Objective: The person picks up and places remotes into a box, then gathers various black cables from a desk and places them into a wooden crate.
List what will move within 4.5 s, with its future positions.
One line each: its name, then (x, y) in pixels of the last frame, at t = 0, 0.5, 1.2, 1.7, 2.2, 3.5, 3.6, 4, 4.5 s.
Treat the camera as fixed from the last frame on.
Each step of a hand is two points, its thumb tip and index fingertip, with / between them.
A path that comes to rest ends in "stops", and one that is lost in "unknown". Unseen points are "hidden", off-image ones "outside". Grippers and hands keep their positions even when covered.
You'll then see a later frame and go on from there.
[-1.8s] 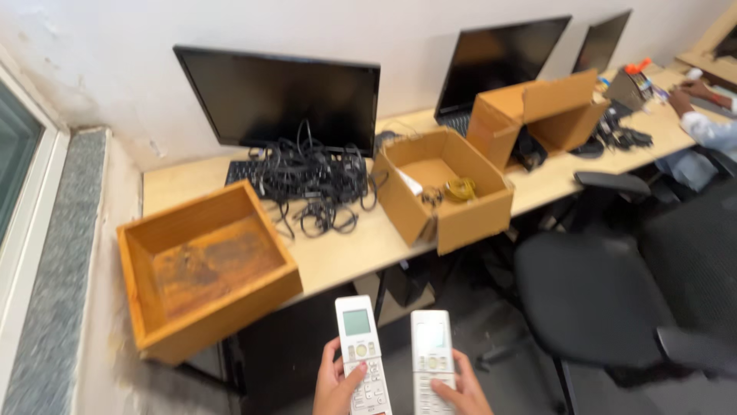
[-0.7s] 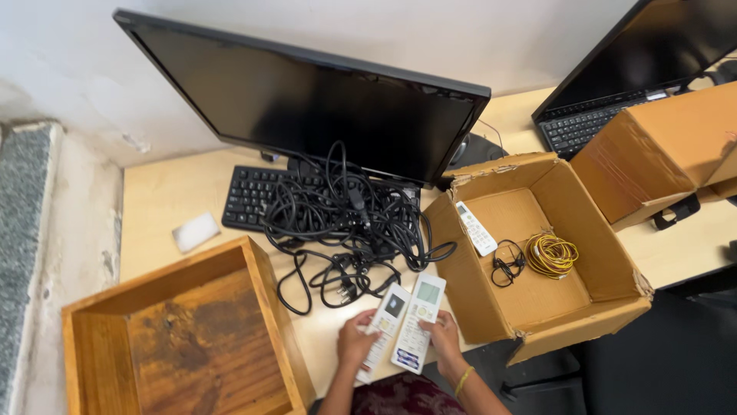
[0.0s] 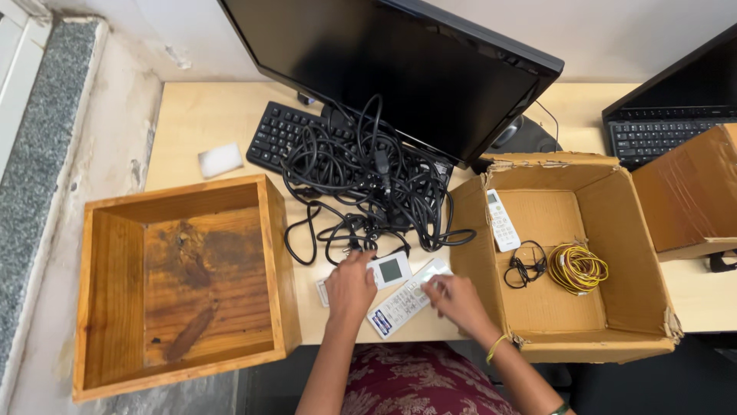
white remote with green screen and copper battery: (366, 278) (382, 219) stops
white remote with purple batteries: (409, 299) (419, 241) stops
black power cable with round three-pin plug: (340, 235) (340, 235) (340, 235) (340, 235) (340, 235) (340, 235) (351, 198) (355, 196) (368, 189)
left hand: (370, 273)/(372, 255) (384, 209)/(373, 183) (389, 205)/(379, 179) (390, 210)/(379, 187) (390, 212)/(380, 190) (358, 216)/(337, 180) (357, 219)/(342, 196) (357, 199)/(351, 200) (363, 185)/(352, 195)
right hand: (423, 286)/(427, 295) (439, 217)/(432, 212) (436, 194)/(429, 191) (431, 201)/(424, 200) (429, 202)/(422, 201) (431, 218)/(426, 210) (431, 219)/(426, 211) (424, 224)/(418, 218) (407, 236)/(400, 208)

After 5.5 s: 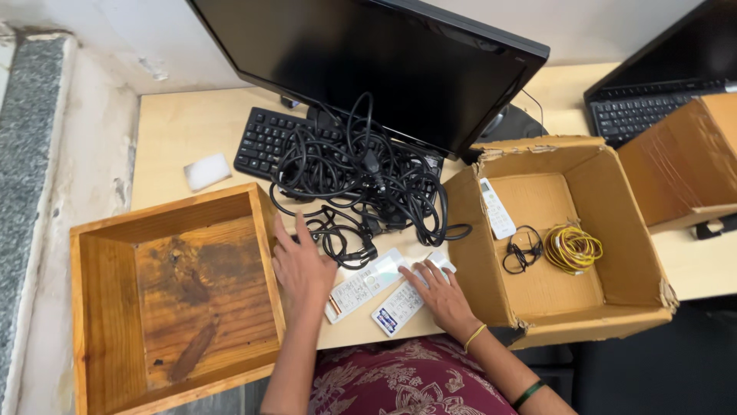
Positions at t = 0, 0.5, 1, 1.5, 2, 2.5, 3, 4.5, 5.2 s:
white remote with green screen and copper battery: (364, 285) (363, 282) (360, 286) (373, 311) (444, 268) (364, 304) (355, 304) (359, 309) (389, 271)
white remote with purple batteries: (411, 294) (410, 307) (421, 301) (429, 285) (514, 257) (449, 265) (410, 304) (420, 297) (438, 268)
left hand: (320, 260)/(296, 217) (365, 299)/(365, 262) (364, 310)/(367, 264) (390, 326)/(372, 278) (457, 293)/(435, 231) (365, 332)/(359, 273) (359, 328)/(369, 282) (380, 323)/(363, 274) (410, 273)/(387, 232)
right hand: (439, 298)/(403, 265) (422, 315)/(411, 287) (437, 324)/(434, 284) (430, 324)/(445, 284) (502, 268)/(517, 244) (459, 301)/(468, 257) (432, 320)/(411, 284) (415, 324)/(425, 287) (427, 278)/(432, 247)

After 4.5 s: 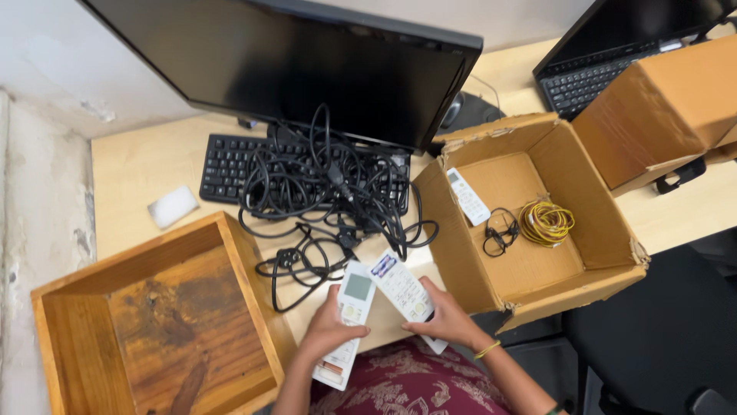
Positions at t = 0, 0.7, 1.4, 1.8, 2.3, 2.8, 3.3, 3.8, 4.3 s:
white remote with green screen and copper battery: (348, 323) (368, 280) (386, 288) (403, 278) (433, 260) (490, 240) (462, 213) (462, 223) (478, 219)
white remote with purple batteries: (409, 299) (418, 271) (426, 276) (435, 271) (452, 254) (506, 237) (476, 208) (464, 207) (501, 209)
left hand: (370, 333)/(348, 286) (388, 281)/(361, 243) (396, 281)/(376, 250) (406, 269)/(392, 239) (429, 255)/(415, 225) (474, 252)/(470, 224) (439, 238)/(448, 227) (435, 242)/(442, 230) (436, 245)/(443, 234)
right hand: (407, 328)/(411, 288) (407, 282)/(408, 250) (408, 283)/(414, 250) (433, 265)/(408, 243) (435, 253)/(446, 219) (489, 237)/(493, 213) (458, 212)/(483, 186) (464, 205)/(476, 175) (484, 187)/(526, 191)

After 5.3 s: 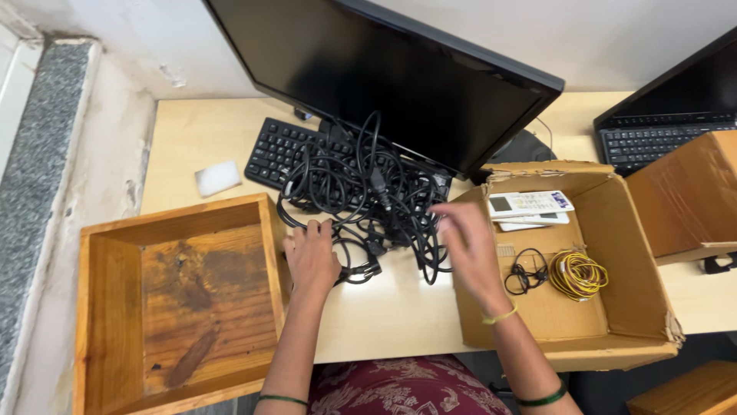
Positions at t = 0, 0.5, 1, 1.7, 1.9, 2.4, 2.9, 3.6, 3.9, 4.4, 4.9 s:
black power cable with round three-pin plug: (343, 251) (320, 262) (311, 269) (330, 269) (332, 266) (330, 269) (300, 283) (294, 309) (281, 322) (130, 356) (82, 339)
left hand: (331, 256)/(327, 222) (305, 247)/(300, 240) (289, 277)/(275, 242) (325, 265)/(325, 254) (325, 260)/(325, 255) (325, 269)/(326, 249) (283, 256)/(289, 246) (307, 291)/(316, 282) (314, 294)/(308, 308) (128, 311)/(151, 322) (123, 293)/(136, 317)
right hand: (440, 224)/(435, 210) (380, 275)/(370, 264) (355, 284)/(359, 270) (384, 237)/(403, 180) (381, 233)/(404, 197) (383, 232)/(405, 202) (323, 289)/(329, 269) (346, 281)/(352, 300) (369, 282)/(356, 283) (333, 320)/(331, 304) (339, 264)/(341, 271)

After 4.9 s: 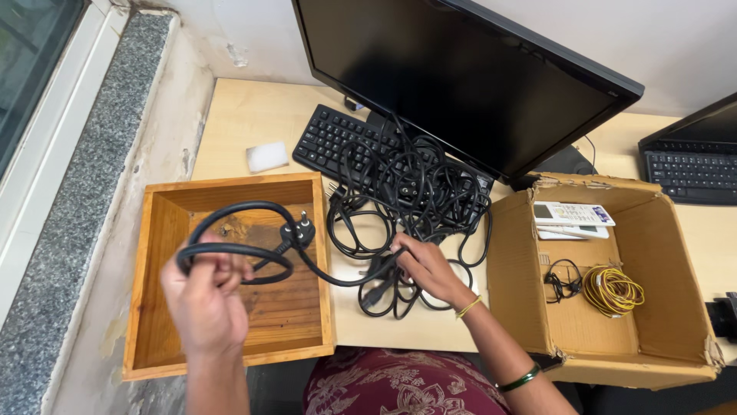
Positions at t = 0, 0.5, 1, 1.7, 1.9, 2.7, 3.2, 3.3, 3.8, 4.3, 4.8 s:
black power cable with round three-pin plug: (276, 247) (281, 243) (233, 249) (259, 255) (259, 277) stops
black power cable with white label: (360, 227) (360, 227) (360, 227) (353, 228) (354, 235) (342, 244) (282, 265) (260, 278) (224, 320) (272, 283) (318, 280)
left hand: (217, 240)/(226, 264) (231, 242)/(238, 237) (201, 250)/(205, 255) (247, 271)/(216, 242) (272, 270)/(252, 241) (366, 257)/(319, 205) (304, 244)/(302, 247) (287, 252)/(281, 254) (260, 302)/(247, 290) (297, 258)/(296, 240) (349, 247)/(355, 245)
right hand: (397, 247)/(395, 255) (375, 229)/(370, 242) (307, 261)/(289, 257) (355, 255)/(357, 208) (366, 247)/(368, 233) (359, 257)/(348, 238) (401, 232)/(397, 187) (392, 245)/(388, 197) (376, 232)/(379, 186) (384, 181)/(370, 204) (338, 254)/(330, 254)

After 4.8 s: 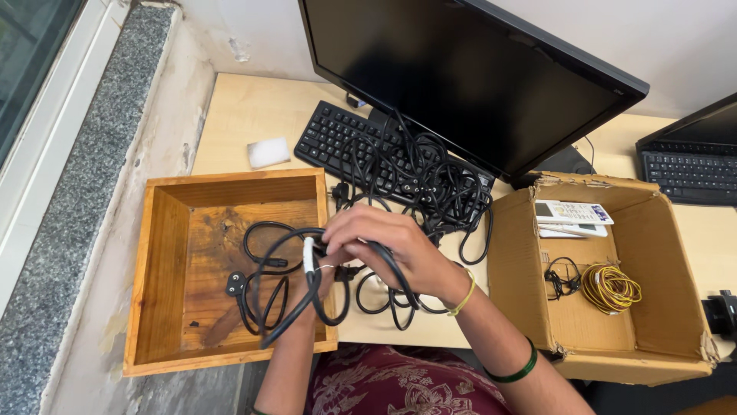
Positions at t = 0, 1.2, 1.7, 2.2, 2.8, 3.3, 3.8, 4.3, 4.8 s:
black power cable with white label: (322, 277) (180, 293) (211, 266) (233, 243) (233, 230) stops
black power cable: hidden (386, 263) (386, 263) (386, 263) (382, 247) (394, 236) (421, 189) (414, 192) (385, 204)
left hand: (352, 244)/(357, 242) (203, 262)/(209, 261) (231, 238)/(226, 227) (232, 260)/(237, 251) (297, 254)/(229, 223) (375, 243)/(343, 197) (418, 212)/(411, 231) (407, 186)/(404, 215) (390, 194)/(391, 221)
right hand: (346, 251)/(338, 250) (368, 201)/(359, 202) (290, 203)/(285, 204) (297, 217)/(299, 204) (377, 217)/(382, 199) (393, 211)/(388, 230) (474, 188)/(465, 154) (420, 256)/(414, 212) (408, 246)/(407, 224)

